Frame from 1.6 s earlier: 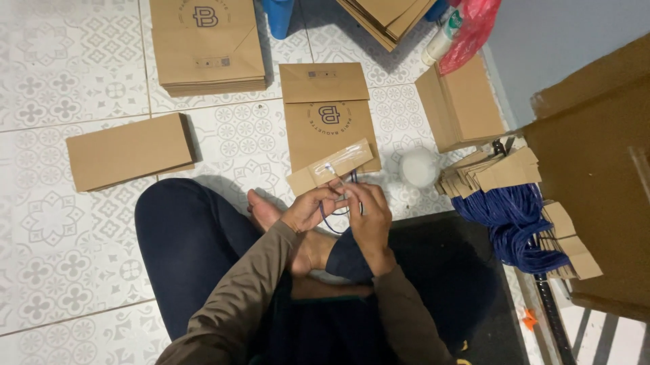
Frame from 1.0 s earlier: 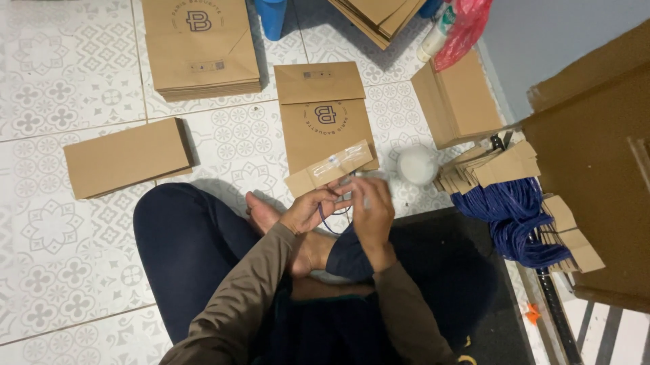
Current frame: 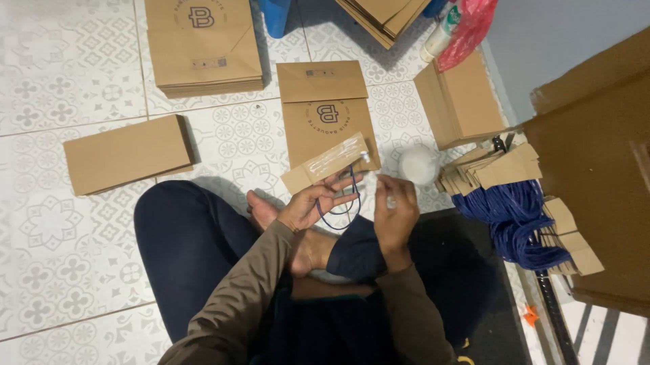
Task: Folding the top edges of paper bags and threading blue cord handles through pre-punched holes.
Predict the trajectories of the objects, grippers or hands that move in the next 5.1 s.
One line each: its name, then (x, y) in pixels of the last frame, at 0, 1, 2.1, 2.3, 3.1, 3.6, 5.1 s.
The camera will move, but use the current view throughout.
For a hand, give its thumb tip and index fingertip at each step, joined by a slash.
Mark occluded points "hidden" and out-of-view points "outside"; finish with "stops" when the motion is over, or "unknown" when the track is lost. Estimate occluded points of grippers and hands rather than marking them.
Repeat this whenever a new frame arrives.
thin glue brush: (378, 174) (378, 174) (337, 182) (325, 189) (338, 184) (323, 184) (327, 186)
left hand: (332, 198)/(350, 169) (332, 202)/(353, 172) (338, 202)/(351, 177) (340, 204)/(346, 195) stops
right hand: (381, 182)/(381, 177) (383, 183)/(382, 178) (348, 190)/(345, 185) (337, 193)/(334, 186) (347, 187)/(354, 182) (331, 188)/(337, 180) (340, 187)/(337, 184)

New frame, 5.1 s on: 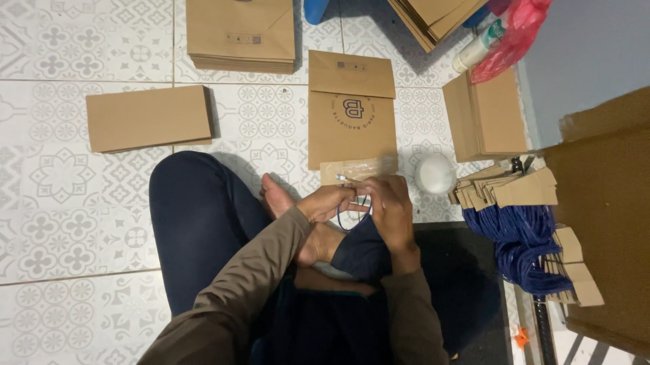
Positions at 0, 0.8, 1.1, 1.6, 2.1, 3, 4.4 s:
blue cord handle with cardboard strip: (357, 173) (356, 170) (356, 171) (357, 171) (353, 167) (351, 164) (424, 169)
thin glue brush: (354, 181) (377, 176) (345, 182) (349, 180) (341, 182) (364, 183) (445, 188)
left hand: (362, 200)/(369, 189) (356, 202)/(368, 173) (357, 195)/(364, 191) (357, 196)/(365, 190) (357, 192)/(370, 181) (357, 194)/(370, 172) (349, 174)/(359, 148)
right hand: (368, 185)/(365, 181) (385, 182)/(382, 178) (351, 190)/(347, 182) (359, 187)/(355, 181) (353, 188)/(346, 183) (373, 186)/(372, 182) (438, 196)/(445, 197)

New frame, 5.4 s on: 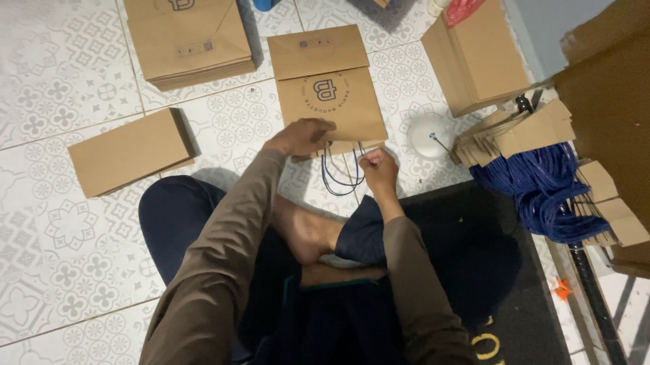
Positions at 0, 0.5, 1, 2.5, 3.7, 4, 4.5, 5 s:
blue cord handle with cardboard strip: (343, 153) (343, 154) (338, 122) (333, 119) (332, 119) (332, 120) (331, 171) (332, 175)
left hand: (328, 142)/(336, 128) (326, 150)/(327, 135) (312, 129)/(314, 120) (303, 120)/(304, 120) (302, 126)/(305, 120) (304, 126)/(305, 122) (312, 152)/(318, 141) (313, 156)/(320, 139)
right hand: (361, 159)/(365, 157) (363, 154)/(365, 153) (360, 121)/(361, 125) (358, 122)/(358, 122) (354, 123)/(356, 123) (354, 123)/(355, 127) (348, 149)/(343, 141) (347, 151)/(338, 141)

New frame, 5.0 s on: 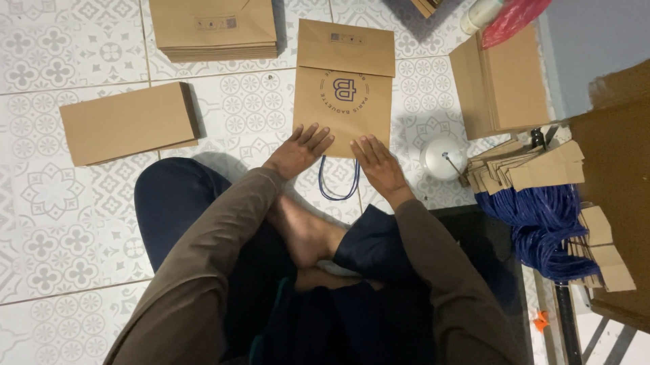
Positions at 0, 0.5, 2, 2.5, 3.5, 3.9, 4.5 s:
blue cord handle with cardboard strip: (339, 176) (341, 173) (335, 173) (323, 177) (353, 129) (356, 120) (355, 117)
left hand: (321, 153)/(333, 137) (325, 146)/(334, 134) (318, 149)/(331, 130) (324, 138)/(328, 119) (319, 131)/(323, 121) (321, 116)/(322, 114) (324, 116)/(323, 111)
right hand: (360, 155)/(352, 143) (366, 150)/(360, 141) (367, 159)/(357, 141) (328, 141)/(329, 115) (375, 128)/(375, 134) stops

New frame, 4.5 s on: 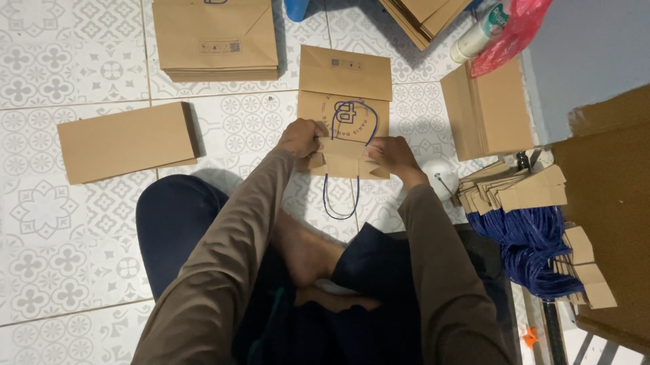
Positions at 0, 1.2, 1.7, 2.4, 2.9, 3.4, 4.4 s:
blue cord handle with cardboard strip: (349, 143) (347, 144) (346, 144) (338, 192) (321, 196) (323, 194) (334, 202)
left hand: (320, 142)/(319, 137) (317, 142)/(315, 137) (317, 142)/(316, 138) (315, 178)/(324, 154) (340, 150)/(349, 131) (343, 150)/(351, 129) (344, 148)/(345, 126)
right hand: (369, 153)/(370, 155) (370, 152)/(376, 155) (368, 154)/(376, 155) (371, 177)/(356, 163) (325, 156)/(326, 131) (323, 150)/(327, 125) (345, 149)/(349, 129)

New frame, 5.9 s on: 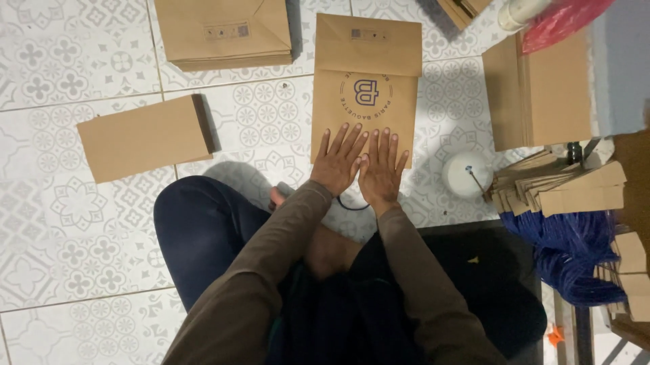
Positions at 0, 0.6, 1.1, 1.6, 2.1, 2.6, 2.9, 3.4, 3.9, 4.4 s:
brown paper bag with logo: (366, 91) (367, 99) (368, 108) (332, 174) (301, 243) (297, 212) (252, 190) outside outside outside
blue cord handle with cardboard strip: (352, 201) (358, 204) (358, 195) (281, 209) (212, 214) (229, 87) (160, 44) outside outside outside
left hand: (361, 159)/(368, 134) (365, 162)/(368, 136) (333, 165)/(320, 145) (366, 274)/(328, 203) (288, 280)/(297, 260) (131, 257)/(196, 230) (215, 268)/(182, 218) outside (176, 15)/outside (162, 10)/outside
right hand: (365, 157)/(374, 133) (366, 159)/(378, 136) (396, 161)/(417, 141) (366, 206)/(378, 206) (410, 212)/(428, 189) (372, 231)/(376, 214) (343, 190)/(348, 178) outside (259, 28)/(284, 3) (239, 25)/outside

